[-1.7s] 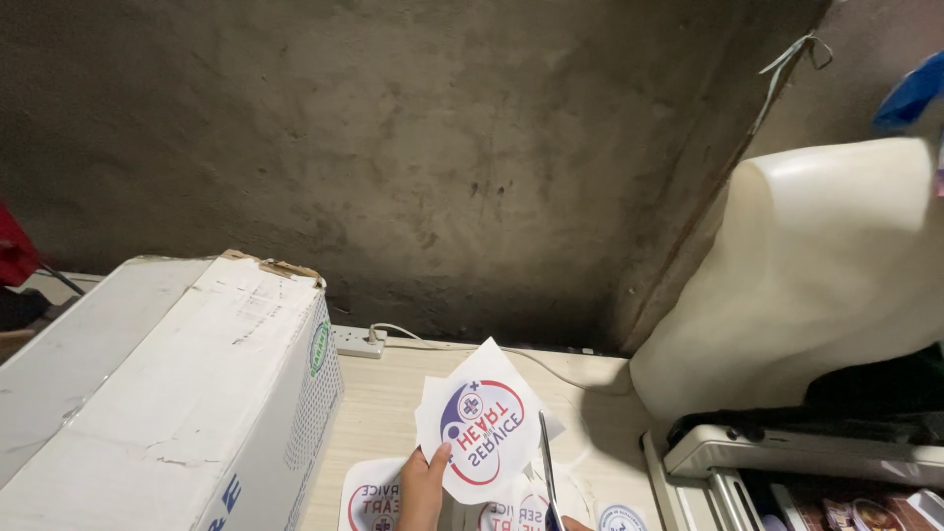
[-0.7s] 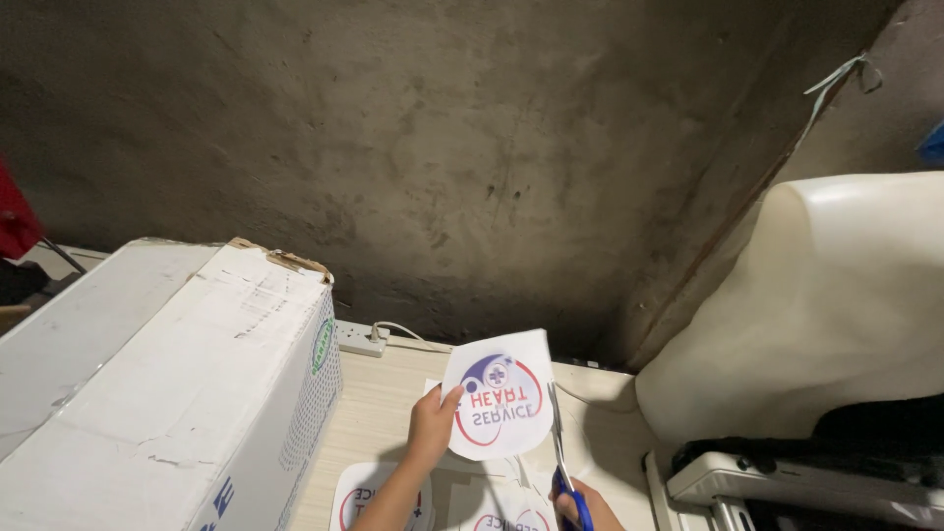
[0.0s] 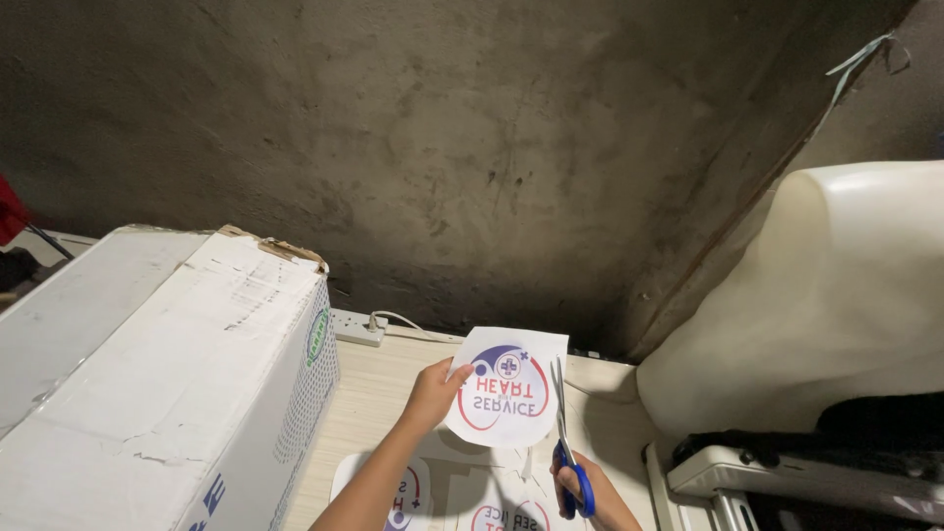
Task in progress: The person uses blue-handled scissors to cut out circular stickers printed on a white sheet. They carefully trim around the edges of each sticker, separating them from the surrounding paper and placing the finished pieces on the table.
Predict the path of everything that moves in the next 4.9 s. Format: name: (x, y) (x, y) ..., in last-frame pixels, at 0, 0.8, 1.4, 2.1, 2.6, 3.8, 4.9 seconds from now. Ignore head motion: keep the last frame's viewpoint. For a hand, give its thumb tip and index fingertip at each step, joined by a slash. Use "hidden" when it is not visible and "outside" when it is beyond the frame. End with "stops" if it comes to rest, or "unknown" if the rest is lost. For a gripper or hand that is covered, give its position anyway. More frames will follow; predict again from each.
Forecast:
blue-handled scissors: (563, 441) (568, 445) (564, 452) (573, 475) (575, 488) (559, 513) (551, 512)
rounded Service Heart sticker: (506, 388) (507, 414) (498, 425) (481, 442) (483, 465) outside outside
left hand: (470, 367)/(473, 372) (476, 390)/(478, 396) (467, 398)/(469, 406) (454, 412)/(456, 412) (463, 428)/(464, 431) (455, 519)/(450, 530) outside
right hand: (562, 467)/(554, 474) (569, 465)/(557, 475) (569, 476)/(557, 485) (584, 516)/(585, 519) (591, 526)/(585, 528) outside outside

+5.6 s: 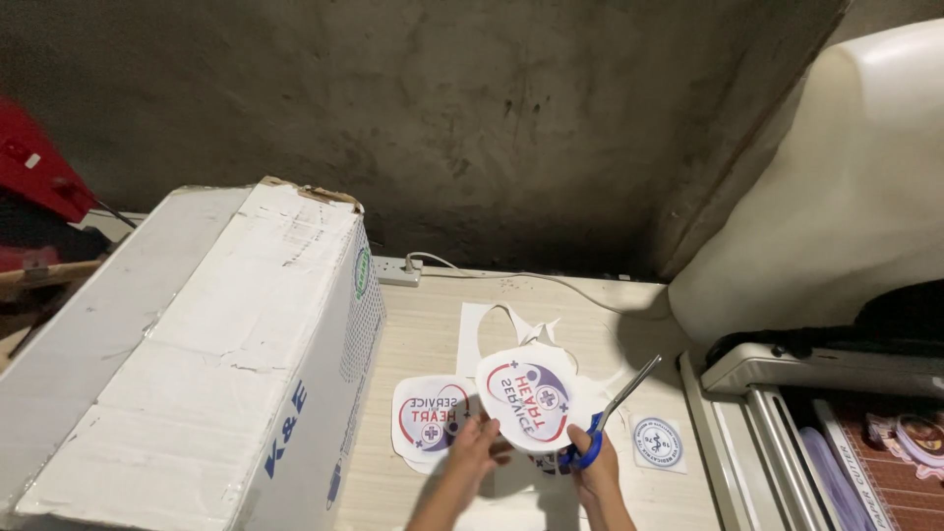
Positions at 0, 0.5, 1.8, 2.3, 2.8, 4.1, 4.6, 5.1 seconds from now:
blue-handled scissors: (603, 417) (582, 411) (569, 427) (572, 428) (567, 430) (573, 420) (573, 430) (578, 431)
rounded Service Heart sticker: (528, 400) (508, 388) (495, 370) (506, 382) (497, 374) (512, 390) (501, 394) (505, 402)
left hand: (496, 420)/(500, 414) (517, 424)/(522, 412) (471, 396)/(479, 404) (473, 395)/(476, 402) (464, 391)/(462, 382) stops
right hand: (571, 427)/(572, 427) (547, 420)/(552, 411) (561, 455)/(572, 464) (578, 449)/(568, 461) (559, 454)/(566, 462) (577, 443)/(570, 455) (575, 459)/(570, 464) (587, 452)/(577, 465)

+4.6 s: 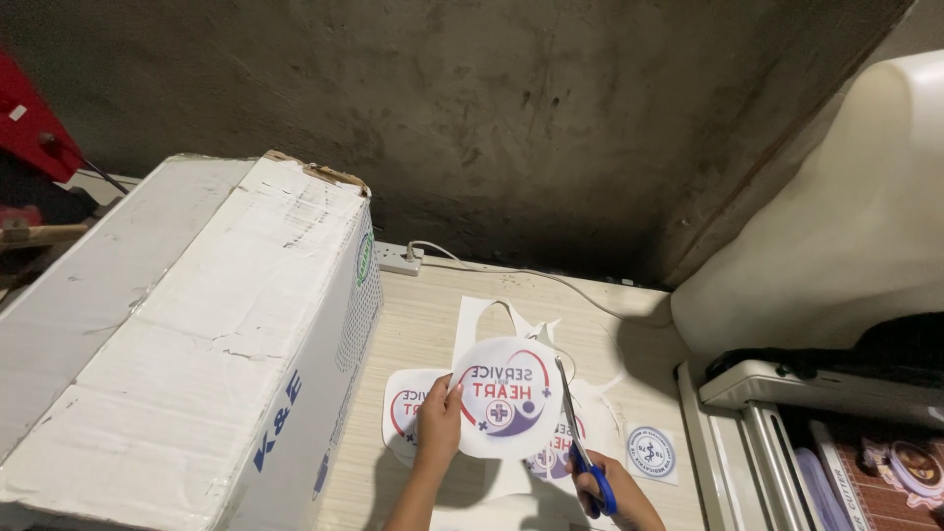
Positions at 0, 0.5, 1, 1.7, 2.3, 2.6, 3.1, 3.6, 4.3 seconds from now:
blue-handled scissors: (575, 440) (580, 440) (589, 452) (588, 454) (582, 456) (592, 450) (594, 440) (578, 432) (580, 433)
rounded Service Heart sticker: (503, 397) (506, 405) (502, 412) (502, 420) (498, 420) (473, 403) (425, 411) stops
left hand: (459, 387)/(459, 379) (463, 387)/(463, 379) (459, 387)/(462, 378) (461, 394)/(464, 385) (458, 395)/(460, 387) (431, 391)/(431, 383) (394, 400)/(381, 387) (506, 454)/(495, 434) (508, 452)/(501, 448)
right hand: (578, 471)/(569, 473) (590, 464)/(576, 475) (596, 482)/(591, 485) (591, 485)/(594, 492) (583, 481)/(592, 492) (573, 467)/(590, 478) (572, 460)/(595, 471) stops

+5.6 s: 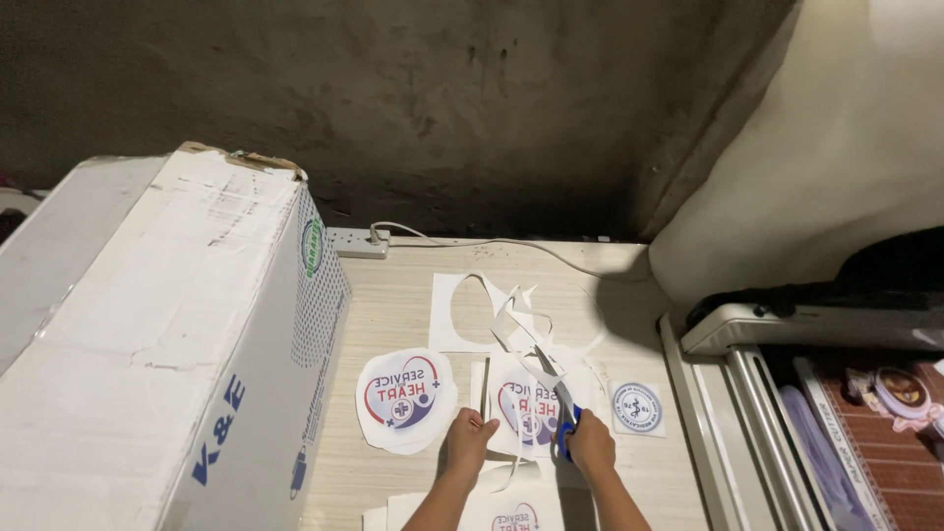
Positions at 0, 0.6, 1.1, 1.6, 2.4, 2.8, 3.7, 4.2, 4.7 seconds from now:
blue-handled scissors: (563, 398) (566, 400) (616, 438) (613, 422) (621, 396) (610, 402) (568, 406) (552, 388) (551, 389)
square Service Heart sticker sheet: (527, 412) (543, 420) (568, 410) (548, 371) (535, 383) (531, 397) (483, 308) (478, 297) (478, 301)
left hand: (498, 422)/(483, 425) (500, 425)/(492, 429) (522, 410)/(518, 401) (490, 374)/(491, 369) (484, 388)/(490, 407) (487, 408)/(478, 411) (446, 357)/(449, 359) (439, 349)/(441, 350) (441, 350)/(442, 340)
right hand: (557, 433)/(580, 426) (566, 431)/(580, 424) (593, 453)/(602, 462) (590, 436)/(594, 441) (590, 418)/(597, 416) (584, 421)/(593, 422) (563, 421)/(551, 412) (552, 414)/(534, 409) (542, 415)/(534, 416)

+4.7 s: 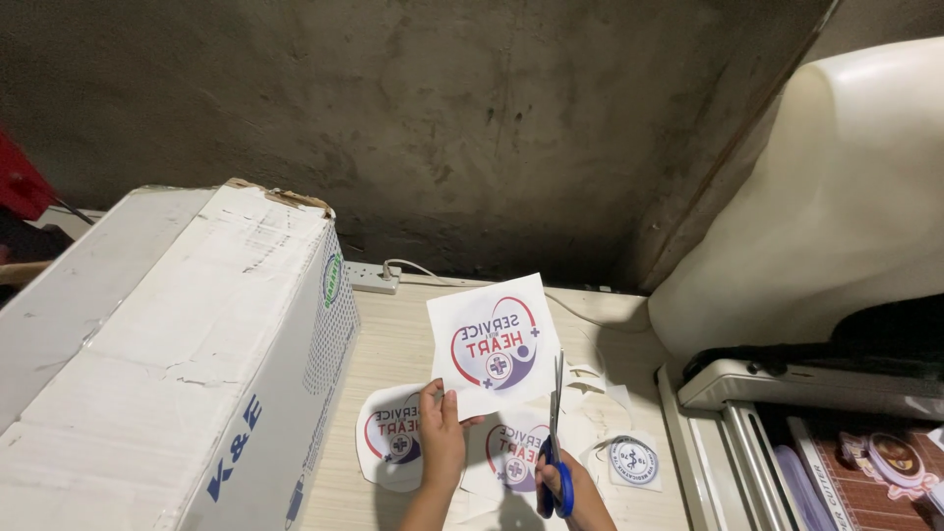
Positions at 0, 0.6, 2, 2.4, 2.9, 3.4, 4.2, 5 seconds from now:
blue-handled scissors: (555, 437) (553, 442) (570, 433) (573, 433) (576, 437) (582, 434) (594, 445) (577, 429)
square Service Heart sticker sheet: (494, 347) (492, 349) (516, 372) (517, 373) (512, 376) (519, 386) (505, 400) (528, 365)
left hand: (450, 390)/(451, 381) (441, 388)/(447, 375) (456, 396)/(456, 382) (458, 397)/(457, 382) (449, 395)/(452, 380) (455, 400)/(458, 386) (438, 396)/(441, 380) (492, 414)/(510, 418)
right hand: (545, 463)/(536, 464) (542, 475)/(540, 473) (564, 457)/(556, 457) (557, 456)/(560, 463) (560, 465)/(567, 468) (578, 459)/(569, 462) (597, 484)/(603, 485) (575, 466)/(579, 468)

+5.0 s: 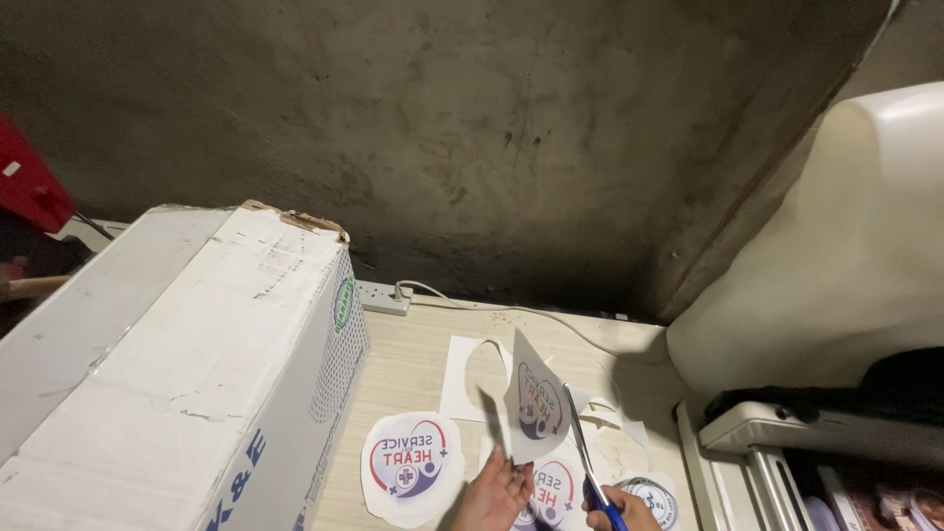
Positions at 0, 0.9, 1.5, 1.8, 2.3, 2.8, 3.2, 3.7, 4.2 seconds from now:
blue-handled scissors: (587, 468) (579, 481) (576, 476) (575, 478) (580, 483) (592, 482) (590, 482) (595, 483) (597, 486)
square Service Heart sticker sheet: (537, 398) (507, 391) (503, 394) (501, 395) (510, 408) (529, 422) (524, 419) (529, 435) (513, 436)
left hand: (498, 449)/(517, 454) (458, 424)/(466, 419) (451, 422)/(462, 423) (448, 423)/(457, 420) (453, 423)/(459, 420) (471, 427)/(479, 427) (465, 421)/(469, 420) (470, 424)/(470, 419) (458, 416)/(462, 402)
right hand: (585, 510)/(589, 510) (588, 517)/(568, 492) (571, 513)/(570, 513) (563, 517)/(569, 513) (576, 523)/(569, 505) (587, 516)/(578, 516) (575, 521)/(583, 521) (593, 511)/(583, 514) (594, 526)/(598, 529)

